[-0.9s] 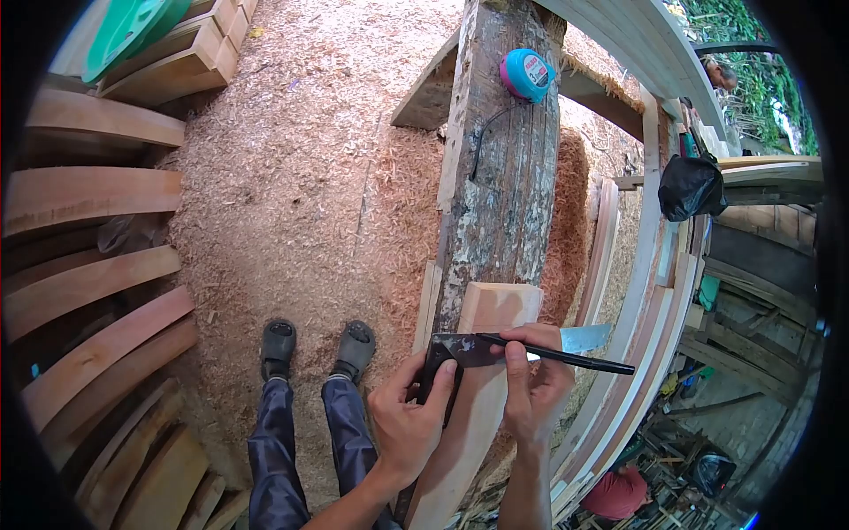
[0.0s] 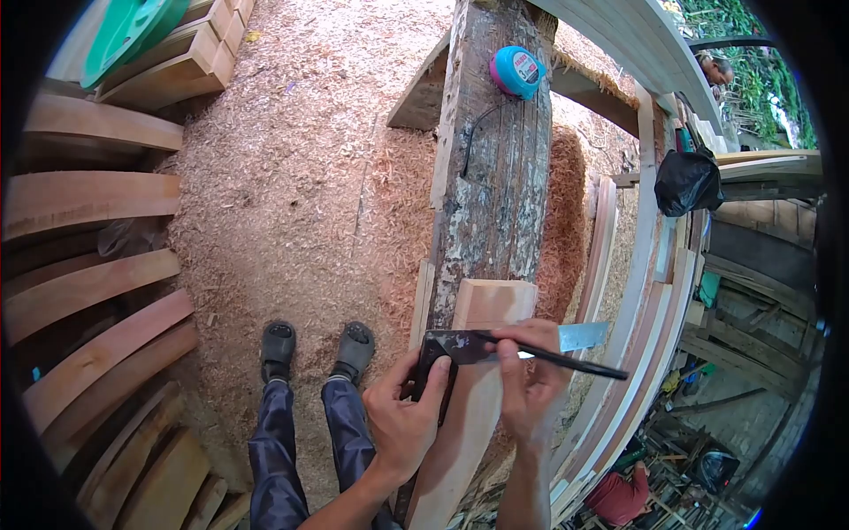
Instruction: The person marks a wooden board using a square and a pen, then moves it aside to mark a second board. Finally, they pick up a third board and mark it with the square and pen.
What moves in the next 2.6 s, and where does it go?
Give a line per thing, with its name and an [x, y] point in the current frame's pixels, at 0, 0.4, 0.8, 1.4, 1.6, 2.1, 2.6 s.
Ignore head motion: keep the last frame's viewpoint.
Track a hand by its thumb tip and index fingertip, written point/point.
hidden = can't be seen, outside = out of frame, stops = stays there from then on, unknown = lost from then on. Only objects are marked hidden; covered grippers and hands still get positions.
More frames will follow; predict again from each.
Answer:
metal try square with black handle: [479, 347] [494, 363] [415, 491] outside outside outside outside
black pen: [554, 358] [546, 384] outside outside outside outside outside
left hand: [441, 361]/[429, 345] [437, 374]/[428, 360] [327, 450]/[329, 442] outside outside outside outside
right hand: [509, 340]/[510, 331] [539, 357]/[544, 337] outside/[465, 507] outside outside outside outside

